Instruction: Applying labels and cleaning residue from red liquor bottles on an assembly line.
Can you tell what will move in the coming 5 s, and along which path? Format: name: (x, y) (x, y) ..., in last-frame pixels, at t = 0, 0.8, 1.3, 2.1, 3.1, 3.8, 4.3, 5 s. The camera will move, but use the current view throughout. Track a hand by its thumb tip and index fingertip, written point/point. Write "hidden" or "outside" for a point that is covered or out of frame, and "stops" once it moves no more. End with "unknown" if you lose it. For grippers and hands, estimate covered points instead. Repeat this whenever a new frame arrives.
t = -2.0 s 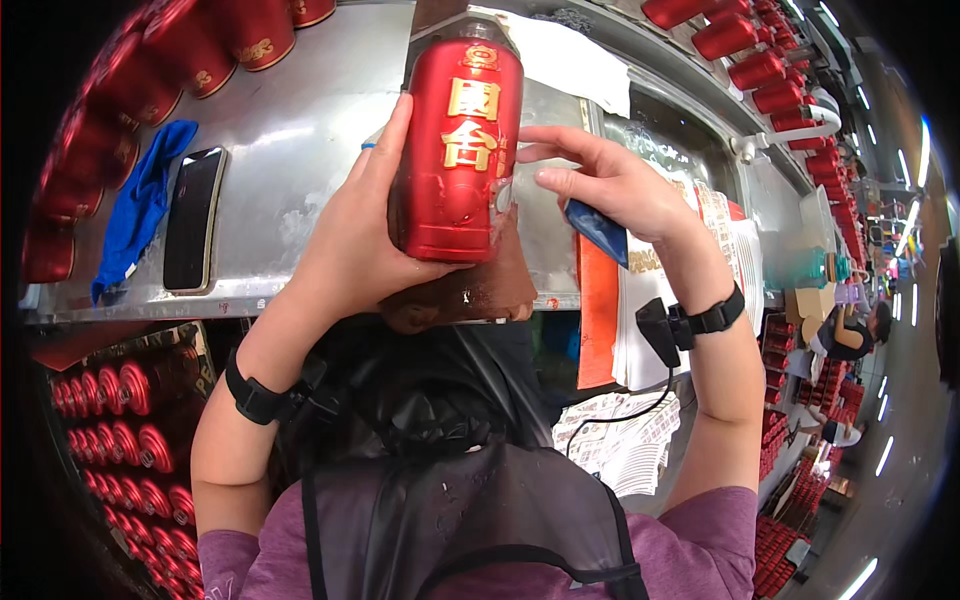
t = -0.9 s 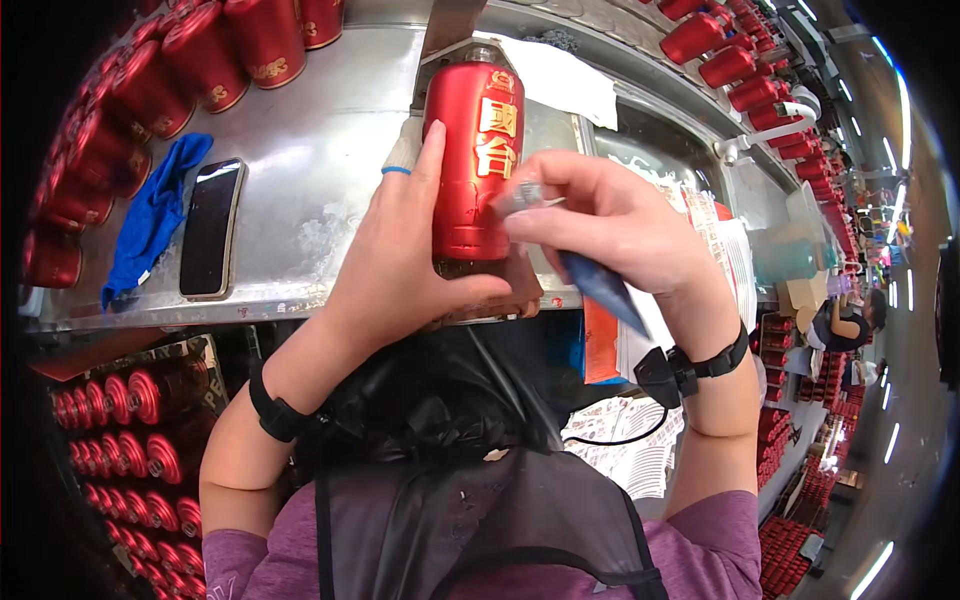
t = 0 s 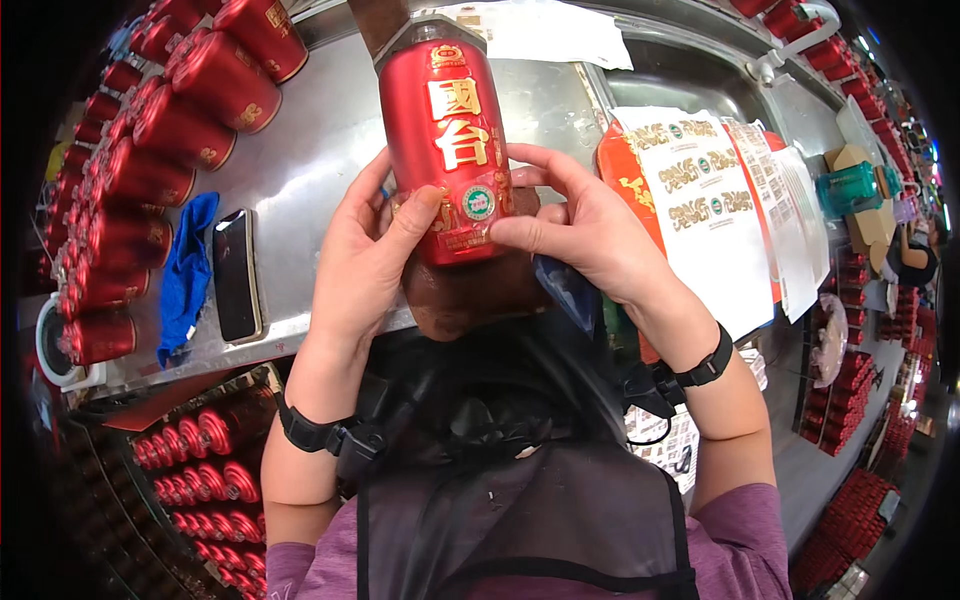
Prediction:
dark blue squeegee card: (567, 291) (562, 290) (555, 291) (556, 289) (557, 278) (558, 274) (569, 244) (550, 294)
gold dragon decal with green seal: (475, 204) (462, 205) (459, 207) (456, 211) (468, 215) (475, 213) (461, 210) (458, 209)
left hand: (434, 187)/(409, 141) (453, 211)/(422, 146) (457, 212)/(422, 148) (460, 201)/(405, 127) (425, 191)/(392, 131) (444, 199)/(400, 130) (445, 202)/(401, 130) (463, 206)/(412, 132)
right hand: (493, 230)/(505, 162) (484, 226)/(489, 153) (481, 227)/(484, 149) (486, 215)/(484, 155) (474, 202)/(487, 151) (483, 195)/(494, 147) (527, 149)/(506, 142) (487, 220)/(491, 158)

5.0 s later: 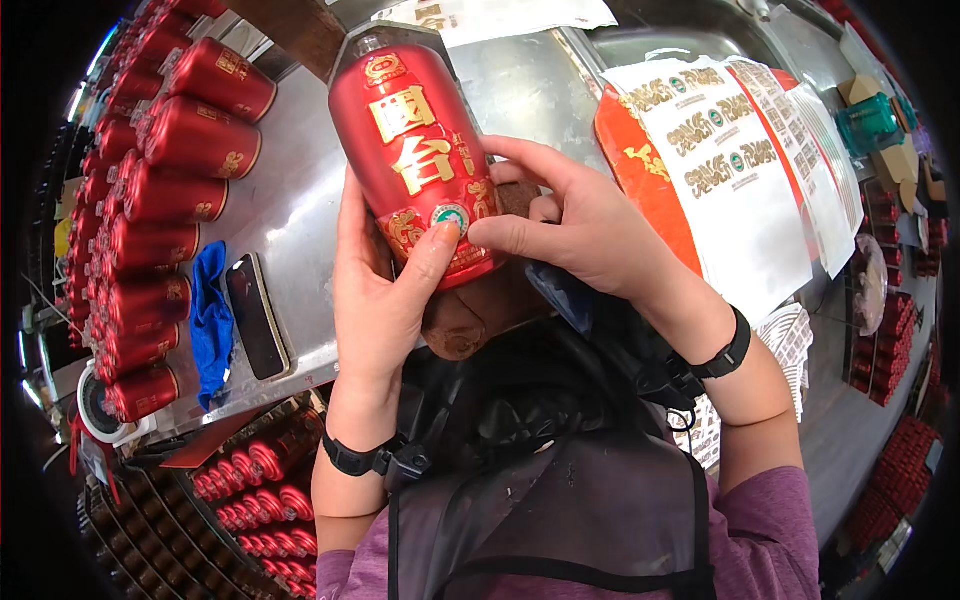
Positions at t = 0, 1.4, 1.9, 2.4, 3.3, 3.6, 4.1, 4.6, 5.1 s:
red liquor bottle with gold characters: (415, 157) (419, 158) (421, 157) (420, 157) (420, 157) (427, 154) (432, 153) (436, 157) (421, 162)
dark blue squeegee card: (561, 297) (571, 300) (566, 147) (563, 176) (484, 315) (594, 241) (613, 209) (620, 198) (585, 200)
left hand: (450, 220)/(386, 149) (420, 242)/(387, 177) (427, 231)/(352, 169) (456, 226)/(357, 152) (485, 262)/(359, 149) (477, 225)/(383, 151) (477, 230)/(380, 156) (486, 220)/(380, 135) (453, 218)/(382, 134)
right hand: (475, 234)/(475, 157) (498, 237)/(495, 159) (561, 132)/(549, 93) (562, 199)/(545, 152) (540, 332)/(478, 311) (602, 259)/(565, 226) (611, 228)/(591, 191) (616, 215)/(600, 176) (582, 218)/(565, 172)

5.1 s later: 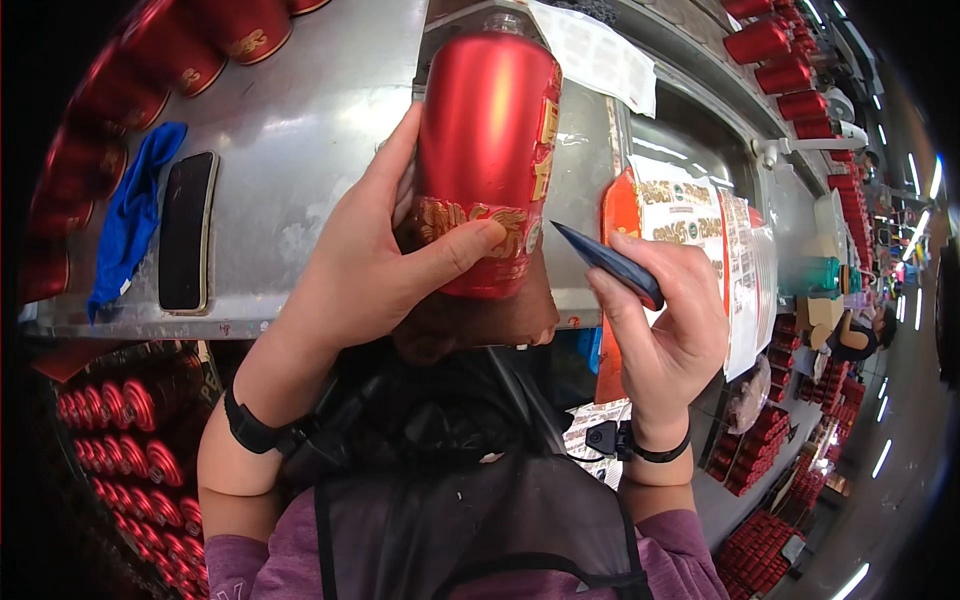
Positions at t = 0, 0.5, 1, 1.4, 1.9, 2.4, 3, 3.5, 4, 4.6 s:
dark blue squeegee card: (612, 265) (497, 298) (546, 318) (652, 276) (641, 273) (625, 271) (525, 276) (526, 301) (543, 281) (524, 242)
gold dragon decal with green seal: (480, 228) (481, 224) (497, 226) (507, 231) (506, 230) (509, 234) (493, 231) (509, 230) (513, 231) (507, 243)
left hand: (499, 229)/(448, 106) (487, 296)/(424, 111) (499, 296)/(432, 124) (478, 250)/(423, 138) (490, 241)/(454, 144) (479, 219)/(463, 152) (504, 306)/(427, 134) (511, 299)/(428, 129) (510, 292)/(428, 125) (519, 301)/(426, 128)
right hand: (596, 277)/(614, 238) (529, 327)/(509, 288) (559, 330)/(539, 300) (620, 288)/(645, 262) (614, 283)/(637, 258) (603, 283)/(620, 251) (558, 304)/(533, 257) (558, 318)/(527, 279) (535, 294)/(523, 255) (540, 313)/(502, 256)

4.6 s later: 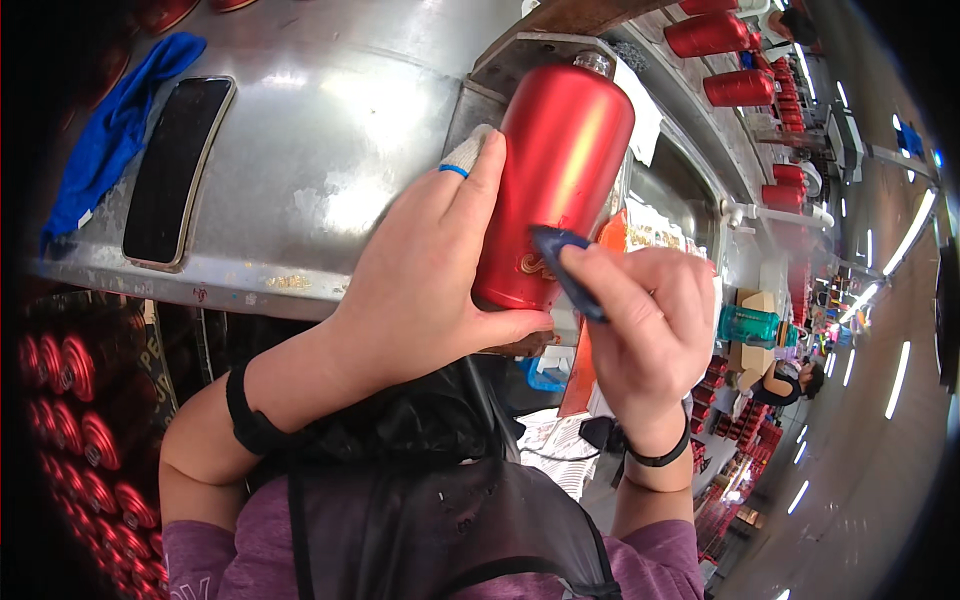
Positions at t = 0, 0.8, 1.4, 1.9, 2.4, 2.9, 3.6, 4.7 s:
red liquor bottle with gold characters: (555, 180) (542, 180) (545, 179) (528, 175) (521, 169) stops
dark blue squeegee card: (567, 267) (553, 309) (560, 283) (552, 275) (540, 274) (593, 307) (546, 277) (503, 339)
gold dragon decal with green seal: (538, 261) (530, 247) (522, 247) (502, 242) (489, 233) (511, 240) (495, 236) (493, 236)
left hand: (529, 316)/(493, 132) (501, 314)/(484, 133) (512, 317)/(510, 119) (492, 311)/(480, 114) (482, 311)/(471, 115) (465, 315)/(473, 126) (474, 287)/(491, 115) (470, 277)/(477, 111)
right hand: (562, 331)/(552, 276) (582, 319)/(575, 281) (572, 313)/(583, 274) (558, 324)/(566, 287) (568, 307)/(575, 273) (594, 320)/(605, 292) (556, 305)/(570, 274) (510, 344)/(517, 330)

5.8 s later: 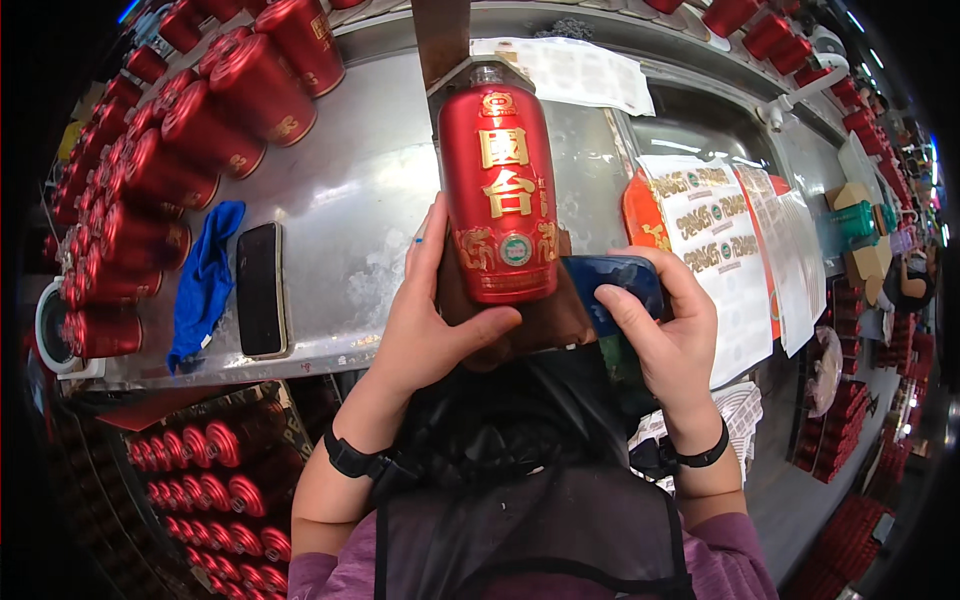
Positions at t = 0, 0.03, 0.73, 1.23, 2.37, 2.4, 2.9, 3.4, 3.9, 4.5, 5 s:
red liquor bottle with gold characters: (499, 187) (500, 187) (497, 190) (508, 186) (502, 184) (501, 184) (516, 177) (508, 185) (503, 180) (506, 187) (504, 194)
dark blue squeegee card: (615, 285) (614, 284) (627, 276) (525, 311) (565, 283) (559, 281) (531, 290) (540, 251) (520, 274) (585, 241) (617, 226)
gold dragon decal with green seal: (513, 249) (513, 249) (514, 248) (533, 246) (518, 239) (515, 242) (534, 240) (518, 247) (521, 237) (522, 252) (517, 256)
left hand: (493, 292)/(446, 200) (491, 287)/(444, 198) (503, 321)/(443, 216) (522, 294)/(463, 181) (512, 288)/(470, 179) (514, 289)/(468, 181) (531, 303)/(464, 194) (516, 299)/(466, 200) (503, 294)/(457, 203) (527, 314)/(463, 199) (517, 314)/(459, 210)
right hand: (603, 291)/(612, 264) (603, 290)/(612, 263) (617, 278)/(621, 258) (546, 354)/(520, 315) (595, 305)/(550, 270) (593, 302)/(549, 267) (582, 286)/(531, 254) (586, 276)/(533, 233) (578, 293)/(518, 250) (573, 240)/(568, 214) (606, 238)/(603, 215)

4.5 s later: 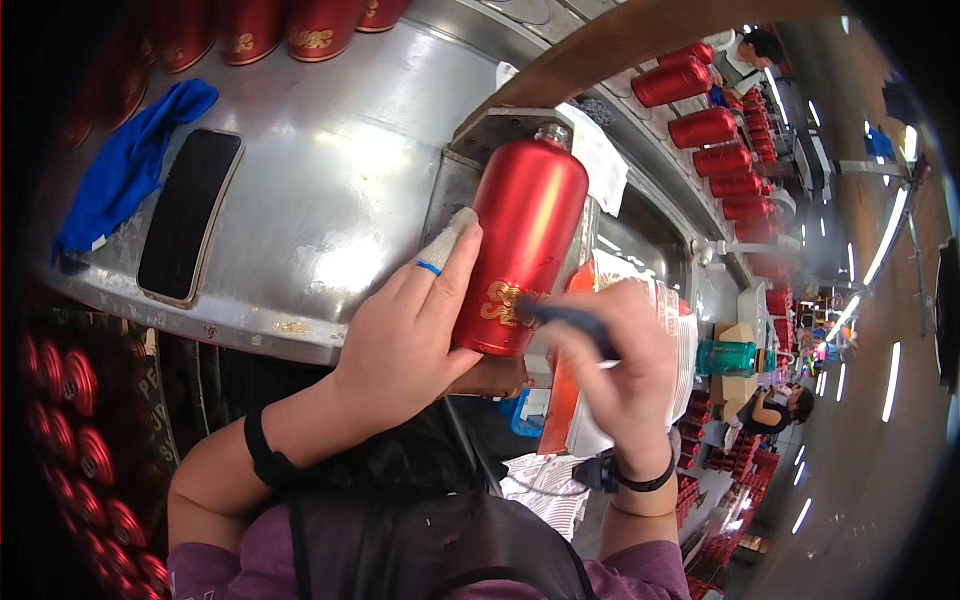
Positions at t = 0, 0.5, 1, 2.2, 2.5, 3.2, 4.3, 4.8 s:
dark blue squeegee card: (573, 322) (590, 315) (536, 330) (648, 400) (651, 446) (655, 427) (653, 476) (613, 433)
gold dragon decal with green seal: (506, 304) (497, 305) (509, 299) (524, 304) (532, 303) (520, 309) stops
thin gold decal strip: hidden hidden hidden hidden hidden hidden (578, 418) (516, 402)
left hand: (470, 356)/(479, 230) (459, 352)/(460, 234) (466, 333)/(495, 227) (420, 334)/(473, 301) (431, 326)/(493, 284) (403, 317)/(446, 262) (475, 420)/(482, 410) (481, 405)/(489, 395)
right hand: (561, 316)/(570, 295) (576, 320)/(583, 300) (548, 327)/(556, 303) (673, 391)/(664, 377) (679, 427)/(661, 428) (671, 404)/(665, 409) (647, 432)/(634, 436) (610, 381)/(614, 358)

